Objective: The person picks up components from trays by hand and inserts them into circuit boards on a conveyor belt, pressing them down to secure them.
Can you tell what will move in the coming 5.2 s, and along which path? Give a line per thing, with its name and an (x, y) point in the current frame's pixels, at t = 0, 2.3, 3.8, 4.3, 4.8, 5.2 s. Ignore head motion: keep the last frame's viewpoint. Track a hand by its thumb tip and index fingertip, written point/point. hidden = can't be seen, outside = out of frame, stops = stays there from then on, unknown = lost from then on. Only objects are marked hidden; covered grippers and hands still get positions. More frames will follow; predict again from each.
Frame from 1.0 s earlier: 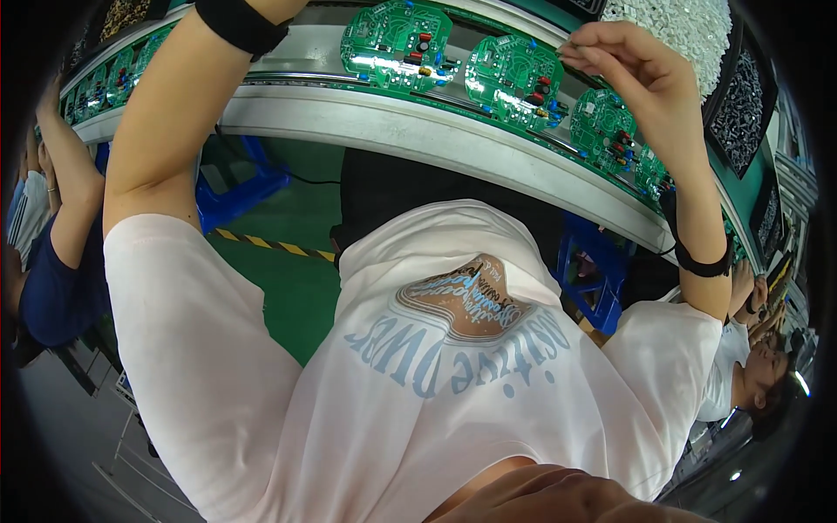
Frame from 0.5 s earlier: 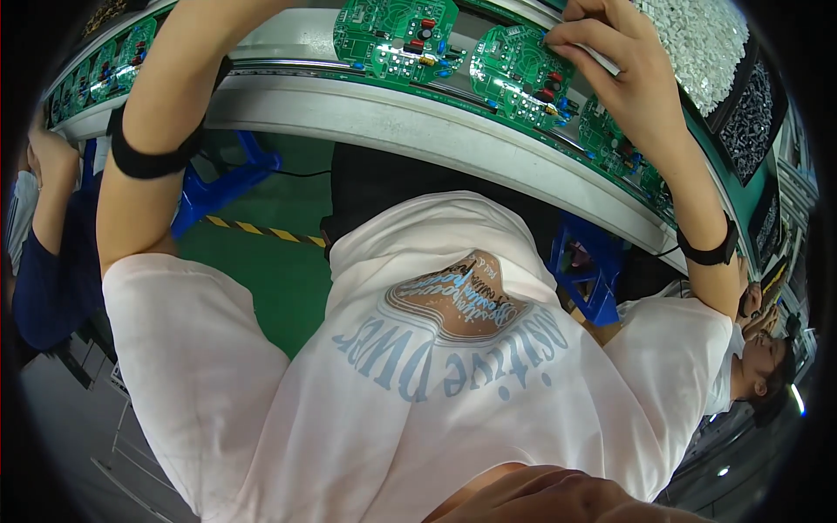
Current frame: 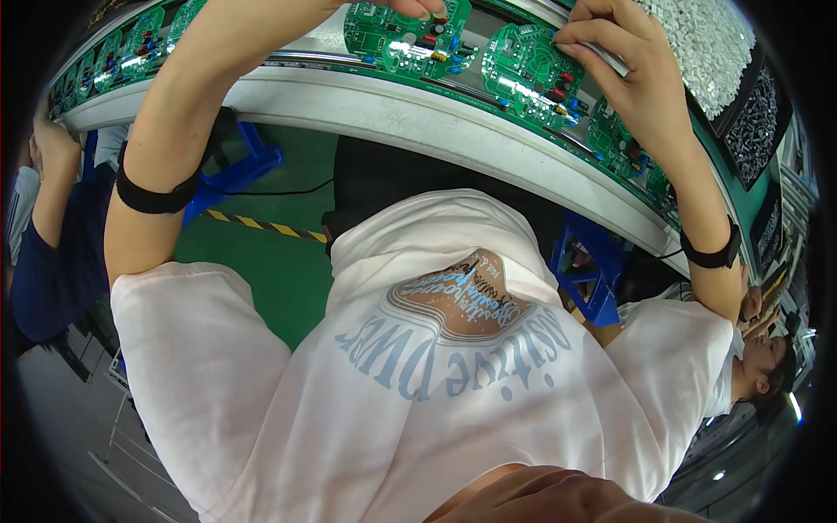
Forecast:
small black capacitor: hidden hidden (554, 103) (541, 121) hidden hidden
right hand: (572, 57)/(568, 38) (664, 28)/(655, 15) (574, 114)/(571, 98) (561, 130)/(556, 112) (567, 132)/(554, 111) (568, 138)/(562, 120)

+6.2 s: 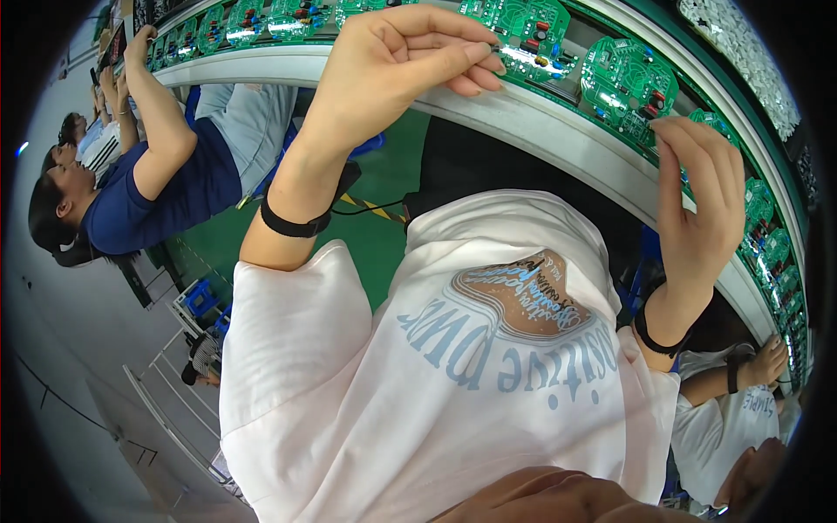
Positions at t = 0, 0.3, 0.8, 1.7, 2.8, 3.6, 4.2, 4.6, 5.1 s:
small black capacitor: (496, 48) (492, 66) hidden hidden hidden hidden hidden hidden hidden
small white connector: hidden hidden hidden hidden hidden (695, 202) (673, 192) (679, 170) (624, 88)
left hand: (467, 49)/(479, 40) (486, 59)/(490, 47) (495, 77)/(494, 69) (492, 74)/(491, 68) (501, 72)/(502, 63) (524, 96)/(523, 88) (667, 16)/(668, 7) (687, 2)/outside unknown
right hand: (661, 141)/(662, 128) (699, 168)/(702, 158) (703, 182)/(705, 170) (757, 85)/(747, 61) unknown

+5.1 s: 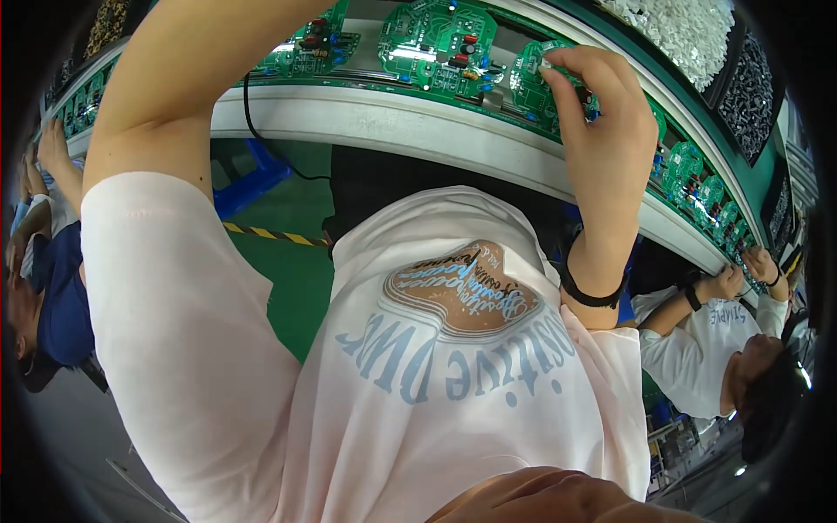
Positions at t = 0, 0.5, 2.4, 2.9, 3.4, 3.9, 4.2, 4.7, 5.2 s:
small white connector: (545, 63) (540, 71) (631, 125) (631, 125) (631, 125) (631, 125) (631, 125) (631, 125) hidden
small black capacitor: hidden hidden hidden hidden hidden (623, 107) (597, 102) (598, 103) (589, 99)

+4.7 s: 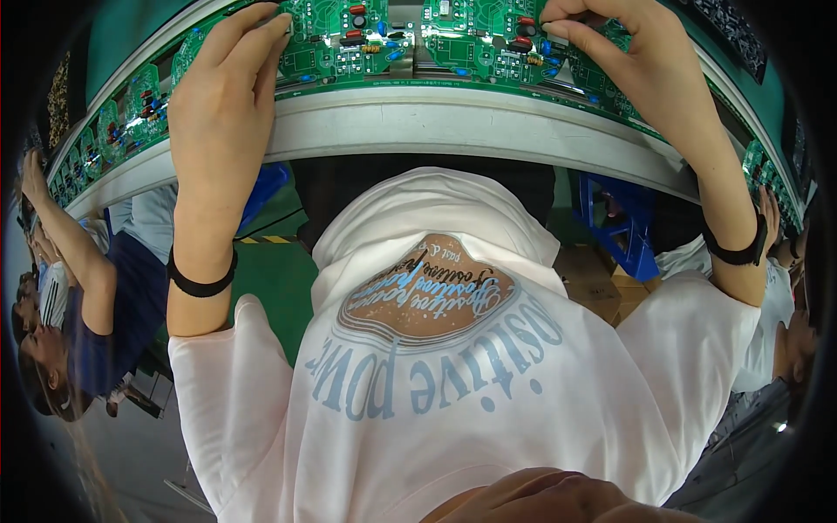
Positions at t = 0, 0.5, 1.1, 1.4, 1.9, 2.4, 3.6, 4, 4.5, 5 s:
green circuit board: hidden hidden hidden (213, 70) (213, 70) (213, 70) (213, 70) (213, 76) (230, 71) (398, 34)
green circuit board: hidden hidden hidden (150, 103) (150, 103) (150, 103) (150, 103) (150, 103) (161, 106) (274, 48)
small white connector: (289, 25) (284, 29) (282, 45) (374, 27) (468, 26) (479, 30) (523, 33) stops
small black capacitor: (541, 27) (533, 28) (594, 55) (617, 68) (648, 89) hidden hidden hidden hidden hidden
small black capacitor: hidden hidden hidden hidden hidden hidden (637, 61) (624, 57) (604, 61) (612, 68)
left hand: (276, 40)/(289, 11) (271, 45)/(284, 14) (260, 62)/(273, 30) (346, 47)/(366, 11) (441, 45)/(459, 13) (464, 51)/(471, 19) (312, 76)/(307, 42) (210, 120)/(181, 97) (230, 126)/(195, 96) (395, 127)/(361, 58)
right hand: (542, 28)/(549, 16) (549, 35)/(550, 22) (551, 56)/(549, 43) (616, 84)/(617, 72) (656, 103)/(659, 87) (701, 80)/(703, 64) (654, 60)/(642, 49) (638, 55)/(630, 50) (617, 68)/(612, 55) (625, 76)/(625, 63)

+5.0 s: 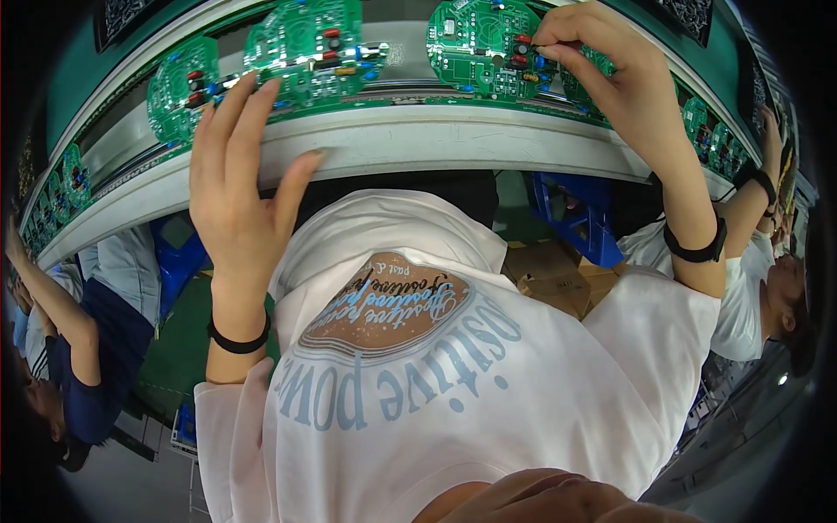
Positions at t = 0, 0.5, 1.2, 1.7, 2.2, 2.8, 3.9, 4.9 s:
green circuit board: (305, 52) (327, 51) (330, 44) (391, 47) (406, 40) stops
green circuit board: (184, 89) (194, 90) (195, 83) (246, 76) (256, 70) stops
left hand: (317, 145)/(274, 82) (336, 148)/(292, 84) (340, 141)/(301, 77) (392, 149)/(377, 84) outside unknown
right hand: (550, 54)/(548, 41) (564, 60)/(554, 44) (574, 55)/(567, 42) outside unknown

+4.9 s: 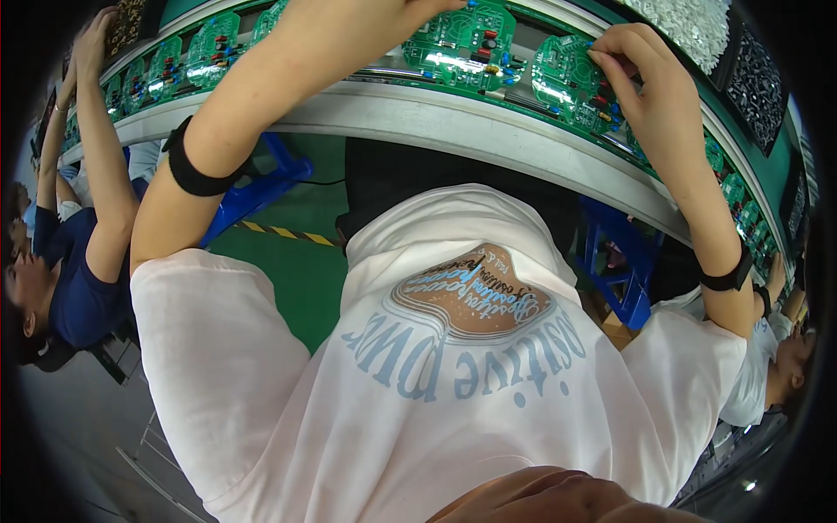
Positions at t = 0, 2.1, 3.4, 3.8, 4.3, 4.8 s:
small white connector: hidden hidden (673, 151) (667, 148) (660, 162) (652, 178)
left hand: outside (467, 9)/(466, 9) (256, 23)/(250, 21) (216, 27)/(210, 27) (410, 40)/(405, 30) (432, 18)/(434, 10)
right hand: (602, 55)/(601, 45) outside (672, 170)/(670, 149) (669, 168)/(669, 145) (664, 176)/(667, 156) (653, 186)/(660, 174)

